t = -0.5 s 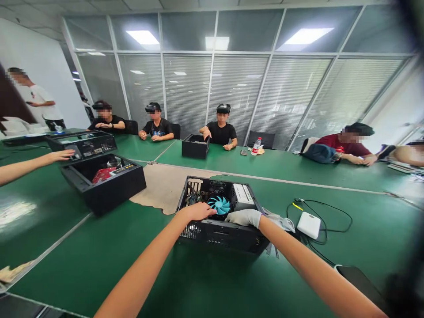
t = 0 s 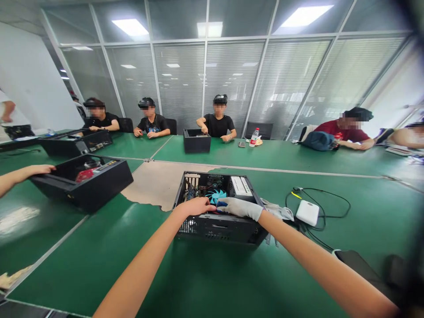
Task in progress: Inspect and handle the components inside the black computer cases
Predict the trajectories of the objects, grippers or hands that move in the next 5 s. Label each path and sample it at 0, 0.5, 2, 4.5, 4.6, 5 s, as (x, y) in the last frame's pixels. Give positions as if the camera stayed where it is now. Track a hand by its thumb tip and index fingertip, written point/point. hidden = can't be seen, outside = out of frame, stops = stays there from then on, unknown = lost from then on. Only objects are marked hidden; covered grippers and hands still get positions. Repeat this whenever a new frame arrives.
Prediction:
black computer case with teal fan: (219, 210) (218, 209) (88, 168) stops
black computer case with black fan: hidden hidden hidden (201, 203) (217, 217) (227, 229)
left hand: (215, 208)/(209, 209) (217, 203)/(213, 200) (185, 281)/(185, 276) unknown
right hand: (216, 208)/(215, 207) (217, 201)/(213, 200) (143, 217)/(144, 212) (218, 198)/(208, 197) (235, 215)/(223, 216) (233, 245)/(224, 251)

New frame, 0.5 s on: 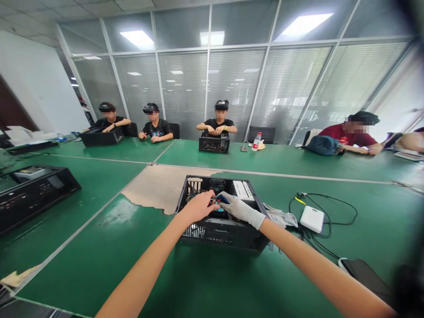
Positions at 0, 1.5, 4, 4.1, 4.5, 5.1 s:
black computer case with teal fan: (220, 214) (97, 172) stops
black computer case with black fan: hidden hidden (203, 208) (218, 222) (229, 234) (232, 244)
left hand: (219, 208)/(215, 204) (187, 285)/(187, 280) unknown
right hand: (219, 206)/(215, 204) (146, 220)/(148, 215) (220, 203)/(210, 201) (237, 220)/(225, 220) (235, 250)/(226, 256) (231, 237)/(223, 238)

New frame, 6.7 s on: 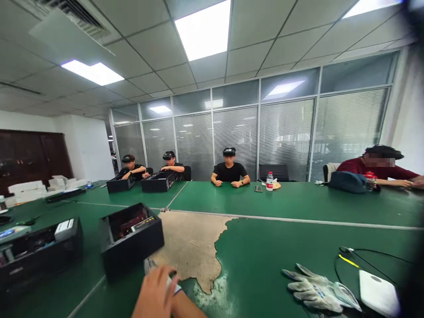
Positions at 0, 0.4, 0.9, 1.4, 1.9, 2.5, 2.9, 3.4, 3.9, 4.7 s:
left hand: (170, 283)/(173, 277) (227, 295)/(230, 293) (247, 293)/(252, 296) (247, 288)/(252, 297) (245, 289)/(249, 290) (247, 289)/(249, 289) (246, 289)/(244, 283) (242, 286)/(244, 284) (239, 285)/(243, 288) (237, 287)/(240, 288)

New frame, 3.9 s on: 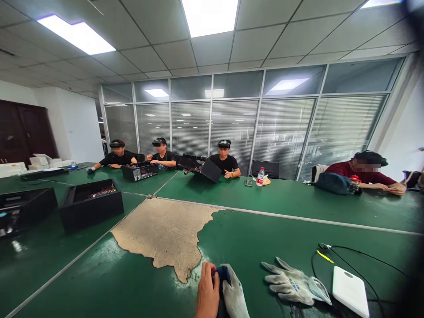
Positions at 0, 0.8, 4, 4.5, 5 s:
right hand: (224, 279)/(221, 270) (221, 279)/(219, 273) (190, 268)/(195, 264) (207, 240)/(208, 248) unknown

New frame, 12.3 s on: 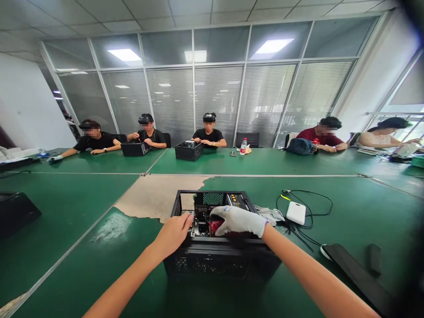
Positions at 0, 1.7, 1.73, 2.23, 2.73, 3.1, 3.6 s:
black computer case with red graphics card: (217, 235) (221, 244) (222, 243) (158, 234) (69, 201) stops
left hand: (192, 218)/(189, 229) (198, 224)/(194, 225) (200, 228)/(195, 229) (129, 211)/(128, 220) (167, 259)/(175, 258) (214, 241)/(216, 242) (210, 237)/(211, 240)
right hand: (215, 236)/(210, 218) (241, 212)/(233, 210) (241, 212)/(233, 210) unknown

